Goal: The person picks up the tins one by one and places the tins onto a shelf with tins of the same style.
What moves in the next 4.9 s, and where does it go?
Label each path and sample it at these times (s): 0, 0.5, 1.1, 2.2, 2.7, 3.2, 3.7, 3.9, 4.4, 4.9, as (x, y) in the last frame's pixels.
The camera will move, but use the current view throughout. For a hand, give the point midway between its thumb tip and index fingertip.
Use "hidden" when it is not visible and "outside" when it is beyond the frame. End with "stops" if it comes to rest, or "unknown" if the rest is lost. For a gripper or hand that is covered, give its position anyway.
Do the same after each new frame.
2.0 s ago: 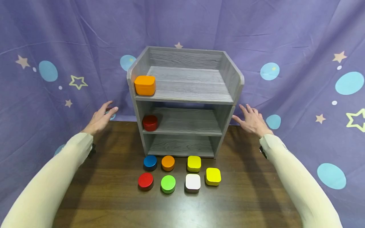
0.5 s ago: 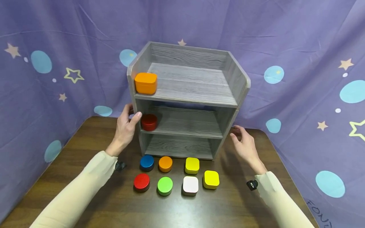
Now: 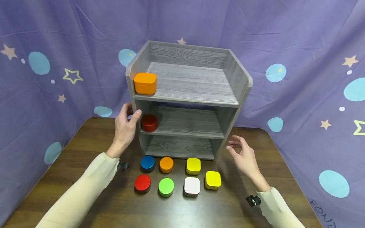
yellow square tin: (213, 181) (213, 181) (213, 181) (213, 180) (213, 180) (213, 178) (210, 172) (208, 167) (199, 153) (190, 137)
right hand: (226, 142) (219, 163) (212, 176) (209, 180) (209, 180) (209, 179) (206, 173) (203, 168) (193, 153) (185, 138)

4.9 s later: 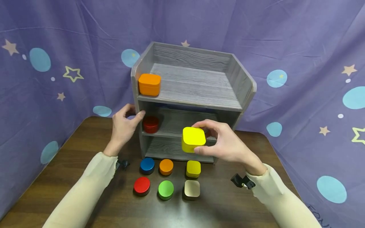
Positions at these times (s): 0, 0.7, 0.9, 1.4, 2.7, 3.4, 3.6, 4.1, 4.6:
yellow square tin: (193, 139) (189, 113) (187, 108) (182, 95) (174, 89) stops
right hand: (189, 140) (184, 112) (183, 107) (177, 95) (170, 88) (169, 88) (171, 87) (178, 88) (191, 91)

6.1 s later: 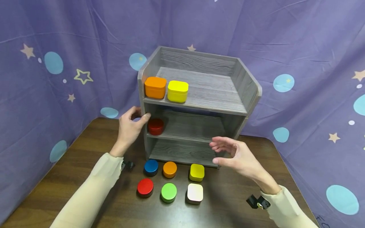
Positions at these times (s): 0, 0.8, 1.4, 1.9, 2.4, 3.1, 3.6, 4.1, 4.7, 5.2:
right hand: (209, 150) (203, 165) (201, 169) (201, 169) (198, 170) (196, 172) stops

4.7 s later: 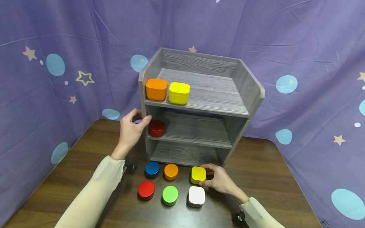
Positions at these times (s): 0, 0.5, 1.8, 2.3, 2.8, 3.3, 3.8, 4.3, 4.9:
yellow square tin: (198, 175) (199, 174) (198, 168) (201, 161) (203, 154) (205, 144) (206, 131) (208, 120) (209, 107)
right hand: (196, 176) (197, 175) (194, 168) (198, 162) (200, 154) (202, 145) (204, 132) (206, 120) (207, 107)

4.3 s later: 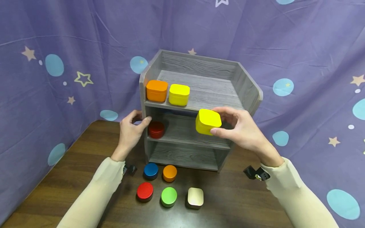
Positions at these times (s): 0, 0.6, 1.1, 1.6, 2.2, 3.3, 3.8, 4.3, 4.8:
yellow square tin: (208, 122) (209, 109) (206, 103) (203, 101) (202, 99) stops
right hand: (206, 122) (207, 109) (204, 103) (201, 100) (199, 99) (206, 98) (210, 101) (214, 105) (214, 117)

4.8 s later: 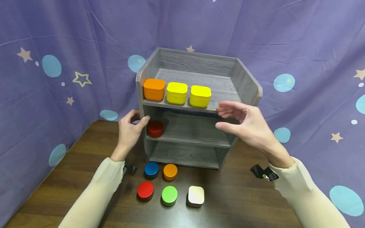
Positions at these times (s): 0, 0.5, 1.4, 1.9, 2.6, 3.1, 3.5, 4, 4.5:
right hand: (213, 115) (211, 131) (204, 155) (200, 169) (194, 184) (192, 191) (190, 195) (189, 198) (190, 199)

